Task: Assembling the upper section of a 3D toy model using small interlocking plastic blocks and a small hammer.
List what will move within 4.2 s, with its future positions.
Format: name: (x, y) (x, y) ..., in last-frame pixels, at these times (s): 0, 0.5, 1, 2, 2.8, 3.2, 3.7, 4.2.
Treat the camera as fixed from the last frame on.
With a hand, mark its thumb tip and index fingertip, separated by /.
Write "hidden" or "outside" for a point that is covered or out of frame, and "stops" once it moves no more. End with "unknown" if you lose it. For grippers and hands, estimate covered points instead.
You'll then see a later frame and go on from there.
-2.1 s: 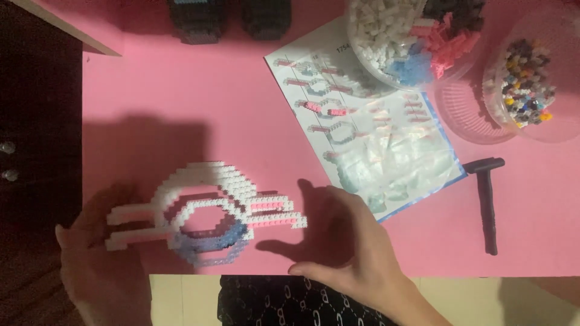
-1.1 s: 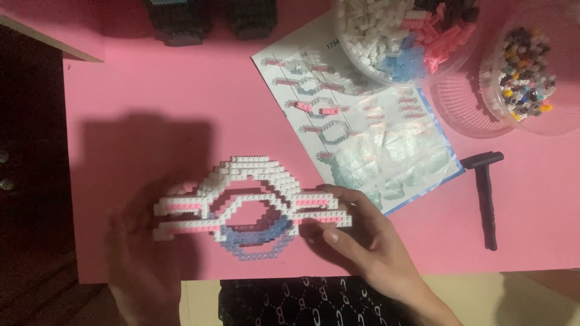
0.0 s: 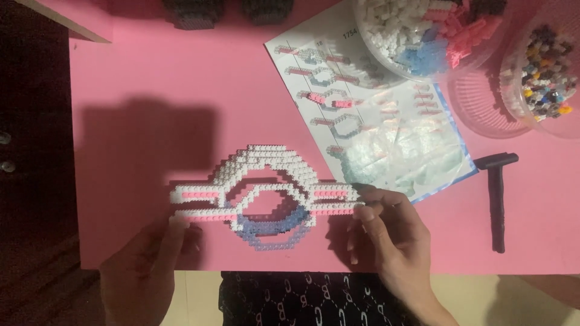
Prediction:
thin white, pink and blue block ring layer: (272, 216) (268, 223) (268, 233) (279, 209) (294, 210) (303, 209) (323, 203) (344, 205)
left hand: (177, 222)/(184, 220) (167, 233)/(179, 223) (145, 243)/(160, 248) (164, 214)/(172, 199) (185, 215)/(196, 213) (204, 211)/(205, 198) (234, 212)/(233, 187) (277, 216)/(276, 200)
right hand: (365, 212)/(361, 195) (370, 222)/(365, 211) (369, 231)/(370, 221) (369, 211)/(379, 188) (361, 210)/(368, 193) (368, 211)/(371, 195) (387, 211)/(391, 196) (408, 209)/(415, 191)

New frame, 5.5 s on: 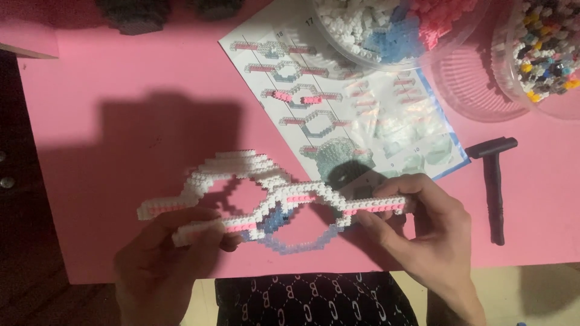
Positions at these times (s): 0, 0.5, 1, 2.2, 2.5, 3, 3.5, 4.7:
left hand: (211, 233)/(212, 216) (206, 235)/(207, 218) (209, 234)/(207, 214) (205, 230)/(208, 214) (210, 231)/(210, 214) (213, 228)/(218, 217) (215, 231)/(216, 218) (218, 240)/(221, 232)
right hand: (363, 220)/(377, 194) (368, 221)/(375, 195) (367, 217)/(374, 194) (374, 220)/(380, 196) (374, 216)/(378, 197) (373, 215)/(378, 196) (372, 212)/(378, 194) (369, 228)/(375, 210)

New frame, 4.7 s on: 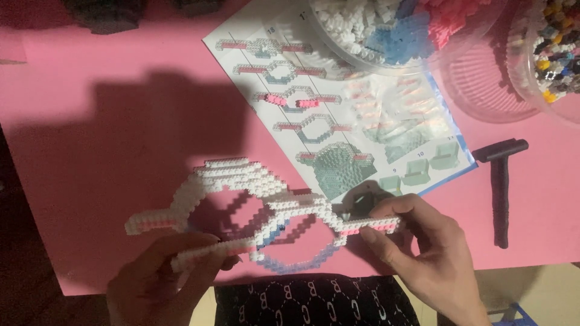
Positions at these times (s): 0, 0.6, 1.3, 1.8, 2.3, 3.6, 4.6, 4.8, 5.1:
thin white, pink and blue block ring layer: (295, 237) (285, 248) (279, 251) (283, 245) (331, 238) (341, 251) (319, 253) (308, 252) (304, 251)
left hand: (213, 253)/(216, 244) (208, 261)/(210, 251) (200, 266)/(203, 257) (195, 264)/(199, 251) (266, 261)/(266, 239) (264, 279)/(274, 258) (245, 274)/(249, 258) (236, 271)/(235, 262) (232, 269)/(236, 262)
right hand: (369, 236)/(375, 217) (364, 248)/(366, 228) (351, 247)/(357, 229) (355, 244)/(360, 224) (405, 232)/(410, 212) (414, 239)/(420, 216) (394, 253)/(400, 230) (383, 253)/(389, 230) (379, 251)/(385, 229)

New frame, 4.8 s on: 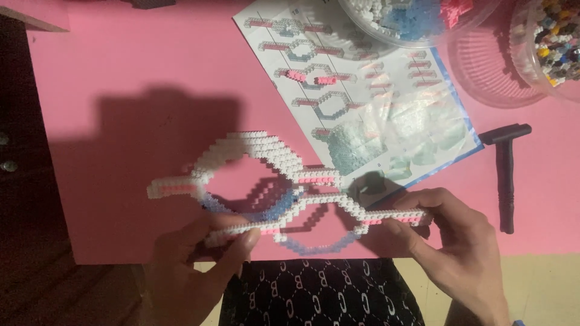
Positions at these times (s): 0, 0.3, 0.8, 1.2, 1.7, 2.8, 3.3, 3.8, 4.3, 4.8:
thin white, pink and blue block ring layer: (320, 225) (315, 224) (306, 224) (286, 226) (279, 227) (260, 217) (260, 217) (253, 205) (252, 188) (252, 192)
left hand: (249, 239)/(248, 232) (246, 236)/(249, 231) (236, 241)/(234, 231) (218, 239)/(207, 229) (210, 238)/(199, 231) (187, 234)/(158, 214) (185, 233)/(164, 219) (181, 221)/(163, 209) (176, 198)/(163, 193) (179, 198)/(168, 194)
right hand: (393, 228)/(399, 206) (389, 227)/(394, 206) (379, 227)/(384, 207) (358, 230)/(363, 211) (349, 230)/(355, 212) (331, 221)/(342, 202) (331, 221)/(343, 198) (324, 203)/(337, 184) (321, 188)/(335, 169) (325, 193)/(338, 175)

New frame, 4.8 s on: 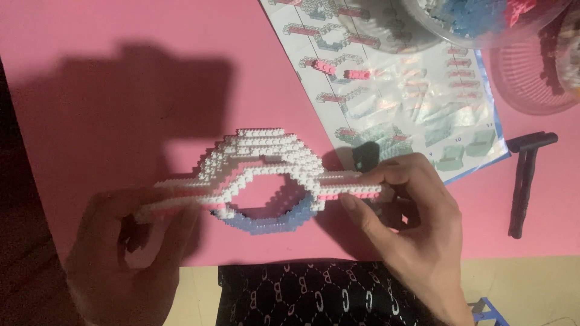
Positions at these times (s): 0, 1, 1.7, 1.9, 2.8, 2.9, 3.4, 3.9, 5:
thin white, pink and blue block ring layer: (268, 200) (278, 217) (277, 222) (276, 221) (266, 214) (268, 221) (272, 218) (269, 213) (262, 191)
left hand: (186, 206)/(172, 201) (200, 225)/(182, 217) (198, 236)/(180, 224) (197, 235)/(176, 223) (187, 237)/(170, 215) (190, 244)/(174, 222) (198, 242)/(180, 220) (195, 234)/(178, 215) (179, 196)/(159, 182)
right hand: (348, 202)/(364, 184) (353, 216)/(364, 195) (351, 222)/(371, 204) (351, 221)/(369, 204) (342, 207)/(365, 194) (341, 214)/(363, 200) (344, 216)/(364, 200) (340, 209)/(361, 192) (336, 191)/(351, 170)

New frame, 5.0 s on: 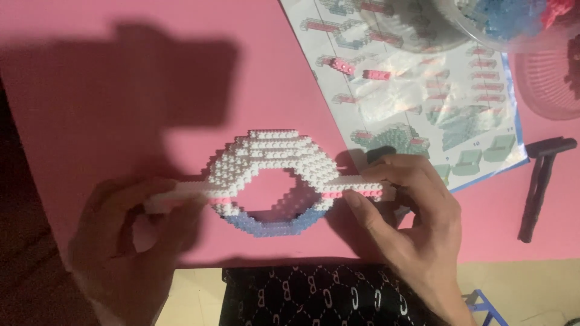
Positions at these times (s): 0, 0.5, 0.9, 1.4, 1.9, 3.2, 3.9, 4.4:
thin white, pink and blue block ring layer: (275, 197) (280, 196) (280, 196) (299, 196) (304, 200) (283, 198) (285, 194) (286, 193)
large white, pink and blue block model: (273, 183) (273, 183) (276, 185) (295, 204) (300, 213) (281, 190) (284, 187) (284, 187)
left hand: (189, 202)/(167, 188) (193, 205)/(183, 184) (190, 206)/(183, 176) (186, 222)/(195, 192) (185, 233)/(181, 223) (205, 200)/(194, 190) (237, 220)/(220, 196) (271, 255)/(233, 194)
right hand: (351, 198)/(367, 176) (357, 195)/(365, 176) (358, 194)/(363, 173) (393, 179)/(389, 176) (396, 179)/(387, 173) (365, 199)/(378, 168) (348, 200)/(354, 187) (339, 226)/(341, 182)

